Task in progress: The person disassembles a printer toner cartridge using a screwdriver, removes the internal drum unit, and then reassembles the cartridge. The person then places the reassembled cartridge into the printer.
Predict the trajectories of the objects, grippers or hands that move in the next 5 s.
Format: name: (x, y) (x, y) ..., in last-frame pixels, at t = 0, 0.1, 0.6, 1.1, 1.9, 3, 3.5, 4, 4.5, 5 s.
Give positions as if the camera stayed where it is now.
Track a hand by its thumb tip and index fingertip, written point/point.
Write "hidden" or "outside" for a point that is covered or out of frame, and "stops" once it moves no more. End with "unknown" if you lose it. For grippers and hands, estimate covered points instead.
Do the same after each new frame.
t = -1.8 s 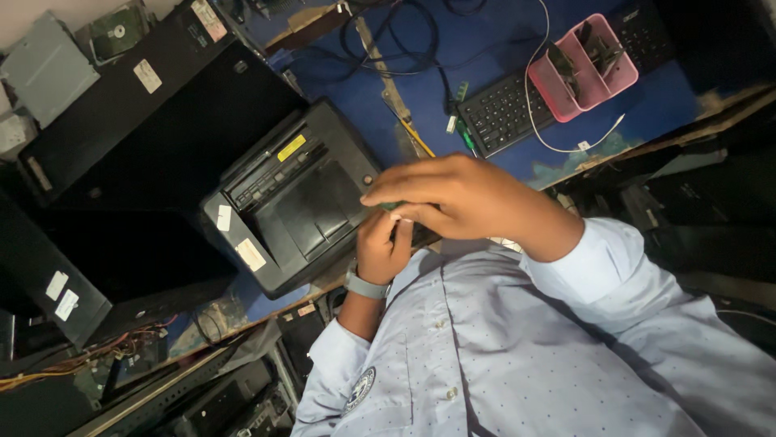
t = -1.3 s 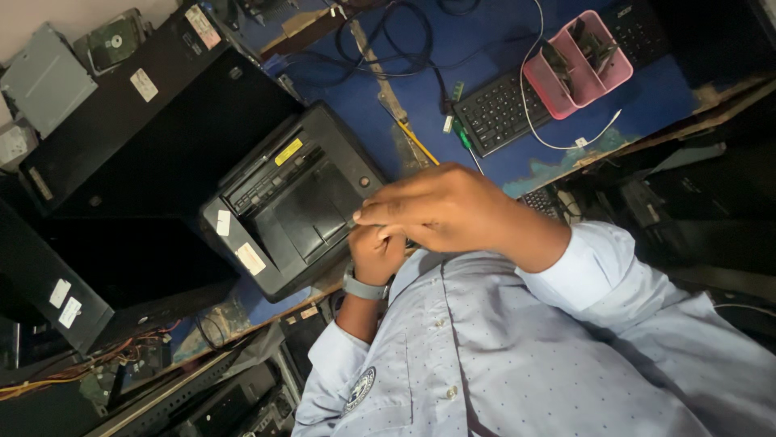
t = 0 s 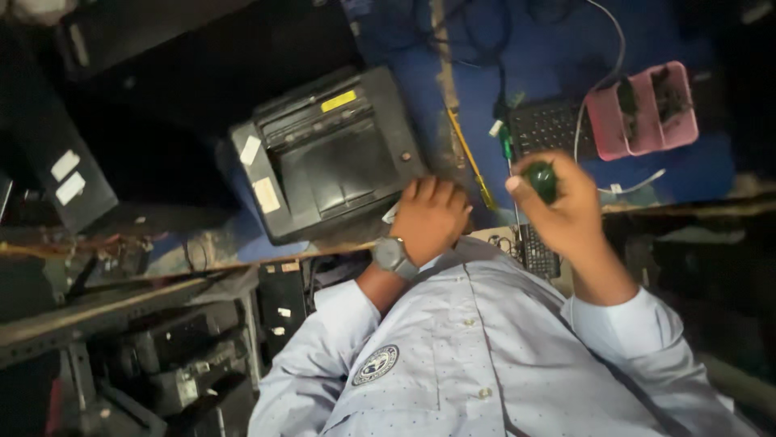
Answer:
black toner cartridge with green drum: (395, 212) (397, 210) (407, 207) (449, 196) (436, 215) (448, 209) (431, 244) (449, 237) (461, 217) (440, 248)
large green-handled screwdriver: (538, 183) (525, 188) (518, 178) (562, 185) (527, 195) (539, 189) (521, 194) (518, 216) (556, 185) (514, 247)
left hand: (468, 210)/(460, 195) (466, 210)/(460, 198) (466, 211)/(468, 200) (468, 220)/(471, 208) (450, 239)/(408, 216) (468, 221)/(431, 189) (433, 264)/(391, 247) (424, 295)/(372, 275) (428, 293)/(412, 254) (474, 273)/(452, 231)
right hand: (511, 183)/(519, 168) (500, 187)/(505, 181) (498, 177)/(507, 180) (546, 183)/(549, 183) (526, 197)/(523, 184) (522, 193)/(524, 190) (504, 202)/(505, 208) (510, 194)/(502, 187) (552, 158)/(540, 149) (485, 268)/(496, 255)

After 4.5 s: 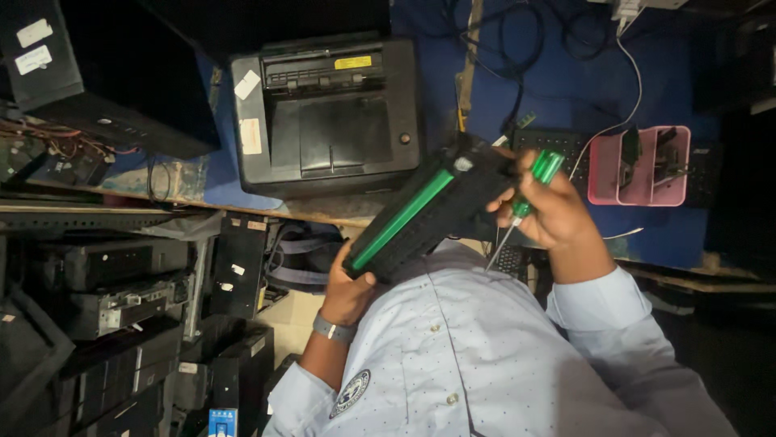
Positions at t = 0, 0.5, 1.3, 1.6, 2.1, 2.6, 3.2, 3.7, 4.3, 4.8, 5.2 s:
black toner cartridge with green drum: (427, 209) (397, 232) (399, 263) (404, 233) (404, 207) (389, 205) (393, 196) (386, 198) (374, 193) stops
large green-handled screwdriver: (525, 203) (468, 247) (454, 289) (451, 248) (452, 220) (440, 218) (450, 232) (456, 245) (436, 259) (423, 262) (495, 265)
left hand: (375, 275)/(370, 234) (425, 268)/(415, 222) (402, 257)/(380, 225) (397, 232)/(377, 202) (398, 225)/(374, 188) (392, 231)/(361, 179) (407, 224)/(398, 165) (393, 228)/(383, 171) (376, 264)/(376, 246) (367, 264)/(361, 258) (353, 238)/(354, 225)
right hand: (529, 176)/(520, 165) (434, 260)/(449, 250) (432, 295)/(448, 284) (432, 257)/(445, 249) (431, 227)/(442, 220) (419, 226)/(427, 218) (427, 229)/(433, 228) (425, 241)/(431, 233) (396, 267)/(416, 259) (393, 270)/(407, 269) (523, 280)/(498, 250)

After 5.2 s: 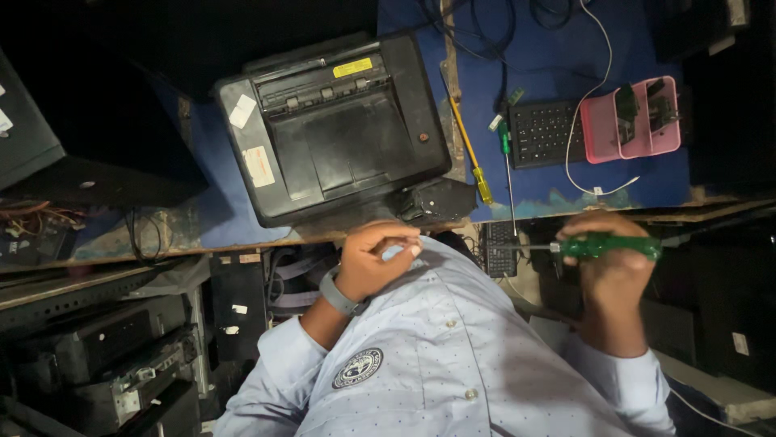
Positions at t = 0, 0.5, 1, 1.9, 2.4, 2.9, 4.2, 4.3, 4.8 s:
large green-handled screwdriver: (578, 248) (545, 248) (531, 249) (541, 250) (606, 237) (568, 249) (524, 224) (513, 216) (493, 202)
left hand: (416, 251)/(416, 238) (426, 243)/(432, 231) (420, 243)/(427, 232) (427, 242)/(430, 217) (447, 230)/(436, 193) (449, 226)/(438, 180) (461, 234)/(453, 192) (469, 234)/(463, 205) (461, 221)/(465, 212)
right hand: (624, 258)/(569, 232) (590, 259)/(549, 238) (558, 252)/(531, 242) (575, 247)/(549, 242) (623, 230)/(605, 239) (544, 236)/(552, 234) (490, 230)/(510, 208) (478, 218)/(500, 200) (477, 221)/(480, 181)

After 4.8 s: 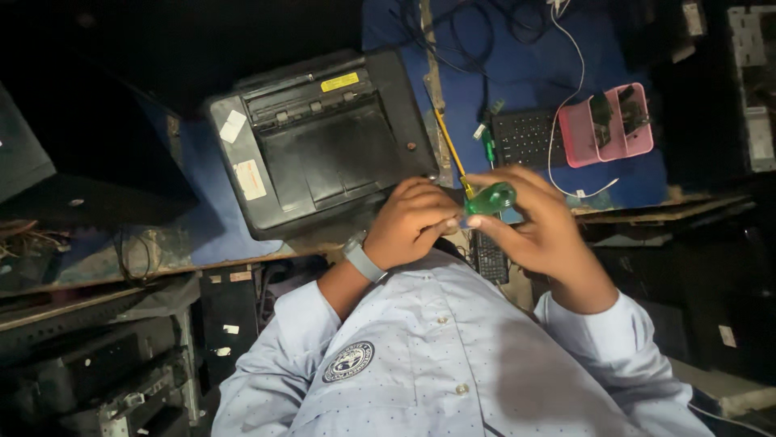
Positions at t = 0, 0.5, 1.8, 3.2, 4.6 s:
black toner cartridge with green drum: (449, 204) (448, 209) (446, 218) (449, 222) (453, 202)
large green-handled screwdriver: (485, 203) (487, 188) (473, 189) (479, 183) (623, 162)
left hand: (455, 224)/(458, 216) (451, 216)/(452, 209) (450, 214)/(455, 206) (454, 213)/(454, 206) (466, 227)/(460, 186)
right hand: (471, 222)/(472, 183) (458, 215)/(469, 183) (459, 210)/(465, 173) (464, 211)/(470, 171) (597, 178)/(600, 155)

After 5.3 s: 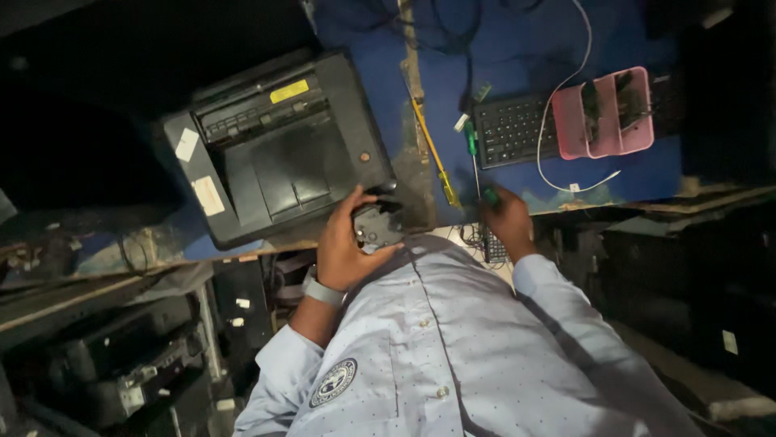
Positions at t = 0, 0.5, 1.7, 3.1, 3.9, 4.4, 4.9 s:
large green-handled screwdriver: (490, 198) (478, 201) (445, 298) (488, 276) (495, 279) (495, 266) (472, 277)
left hand: (398, 247)/(358, 184) (393, 248)/(336, 193) (394, 303)/(400, 295) (377, 275)/(383, 263) (382, 272)/(385, 259) stops
right hand: (482, 202)/(488, 194) (475, 198)/(477, 187) (409, 308)/(399, 299) (487, 281)/(466, 267) (488, 278)/(472, 266) (487, 262)/(473, 257) (467, 289)/(456, 259)

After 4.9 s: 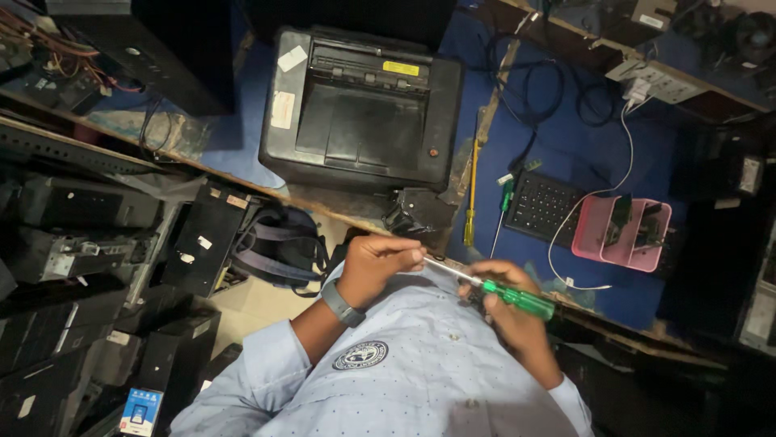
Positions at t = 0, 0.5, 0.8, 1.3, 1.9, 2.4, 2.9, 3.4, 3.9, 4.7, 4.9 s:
black toner cartridge with green drum: (420, 214) (420, 214) (420, 214) (420, 214) (420, 214) (420, 214) (420, 214) (420, 214) (390, 203) (411, 209) (411, 209)
large green-handled screwdriver: (495, 288) (481, 274) (474, 269) (476, 270) (482, 265) (480, 265) (481, 268) (473, 257) (488, 244) (440, 208) (439, 208)
left hand: (416, 254)/(419, 244) (403, 248)/(411, 240) (406, 240)/(415, 224) (392, 246)/(416, 235) (390, 234)/(391, 210) (393, 236)/(392, 215) (398, 240)/(398, 214) (403, 231)/(408, 203) (389, 219)/(390, 184) (406, 223)/(415, 192) (406, 224)/(415, 194)
right hand: (491, 293)/(482, 269) (497, 290)/(497, 271) (487, 286)/(487, 271) (493, 288)/(491, 271) (501, 282)/(497, 266) (500, 282)/(495, 267) (502, 276)/(491, 270) (494, 266)/(485, 261) (507, 258)/(516, 243) (450, 224)/(471, 205) (448, 222)/(472, 206)

